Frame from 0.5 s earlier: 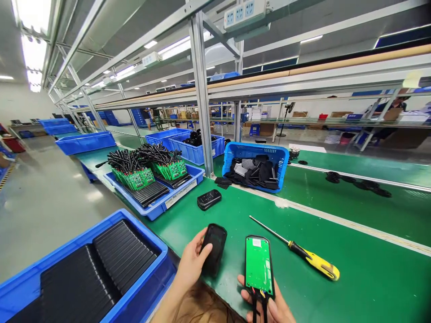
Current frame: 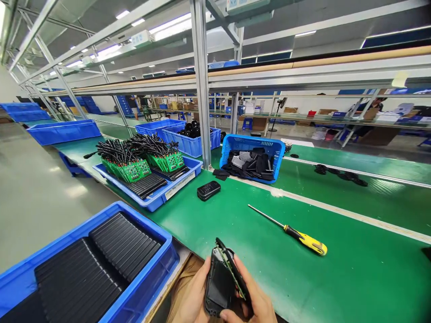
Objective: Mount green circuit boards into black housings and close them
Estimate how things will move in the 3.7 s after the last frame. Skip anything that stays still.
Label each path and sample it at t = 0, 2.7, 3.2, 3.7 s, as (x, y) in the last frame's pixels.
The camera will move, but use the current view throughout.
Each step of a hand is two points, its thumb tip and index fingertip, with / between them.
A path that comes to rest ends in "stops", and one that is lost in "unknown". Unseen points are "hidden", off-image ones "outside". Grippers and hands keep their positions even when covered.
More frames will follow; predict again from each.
black housing cover: (219, 287) (222, 316) (223, 320) (228, 320)
black housing with wired circuit board: (234, 273) (225, 305) (226, 311) (235, 313)
right hand: (228, 310)/(237, 261) (249, 316)/(238, 291) outside/(231, 297) outside/(239, 308)

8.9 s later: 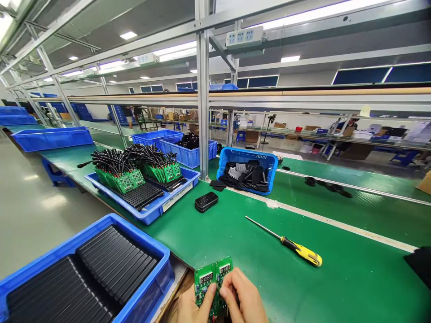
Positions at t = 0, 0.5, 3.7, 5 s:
green circuit board with cables: (224, 279) (226, 281) hidden (236, 260)
green circuit board with cables: hidden (210, 285) (186, 204) (186, 204)
black housing front shell: (206, 201) (206, 201) (227, 221) (236, 256)
right hand: (224, 284)/(226, 295) (224, 273)/(222, 278) unknown

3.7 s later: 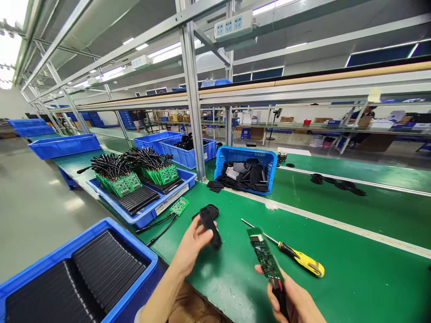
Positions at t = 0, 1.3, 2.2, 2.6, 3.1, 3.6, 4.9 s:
yellow-handled screwdriver: (286, 249) (286, 249) (263, 235) (249, 248) (259, 233) (271, 247) (271, 247)
green circuit board with cables: hidden (224, 270) (222, 262) (221, 262) (219, 261) (213, 267) (170, 307)
black housing front shell: (211, 229) (222, 267) (221, 272) (221, 273) (217, 271) (209, 272) (163, 301)
left hand: (211, 230)/(204, 212) (226, 268)/(218, 251) (216, 259)/(210, 243) (215, 259)/(208, 240) (215, 258)/(205, 235) (209, 260)/(198, 239) (160, 308)/(179, 289)

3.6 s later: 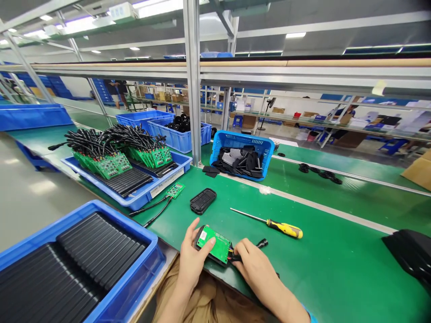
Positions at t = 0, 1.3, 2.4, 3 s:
green circuit board with cables: (215, 244) (182, 280) (183, 276) (180, 280)
black housing front shell: (213, 249) (177, 274) (179, 279) (175, 276)
left hand: (213, 238)/(199, 220) (177, 281)/(192, 263) (175, 255)/(185, 253) (172, 271)/(185, 264)
right hand: (237, 265)/(235, 258) (207, 300)/outside (211, 299)/(214, 294) (209, 291)/(214, 304)

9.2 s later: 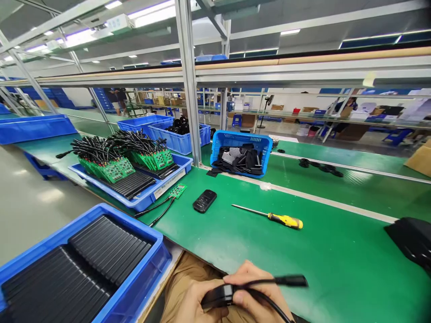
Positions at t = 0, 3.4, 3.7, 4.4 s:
green circuit board with cables: (177, 191) hidden hidden (224, 252)
black housing front shell: (205, 200) (207, 196) (201, 199) (216, 251)
left hand: (228, 315)/(231, 301) (205, 203)/(201, 194) (198, 204)/(195, 196) (223, 267)/(217, 228)

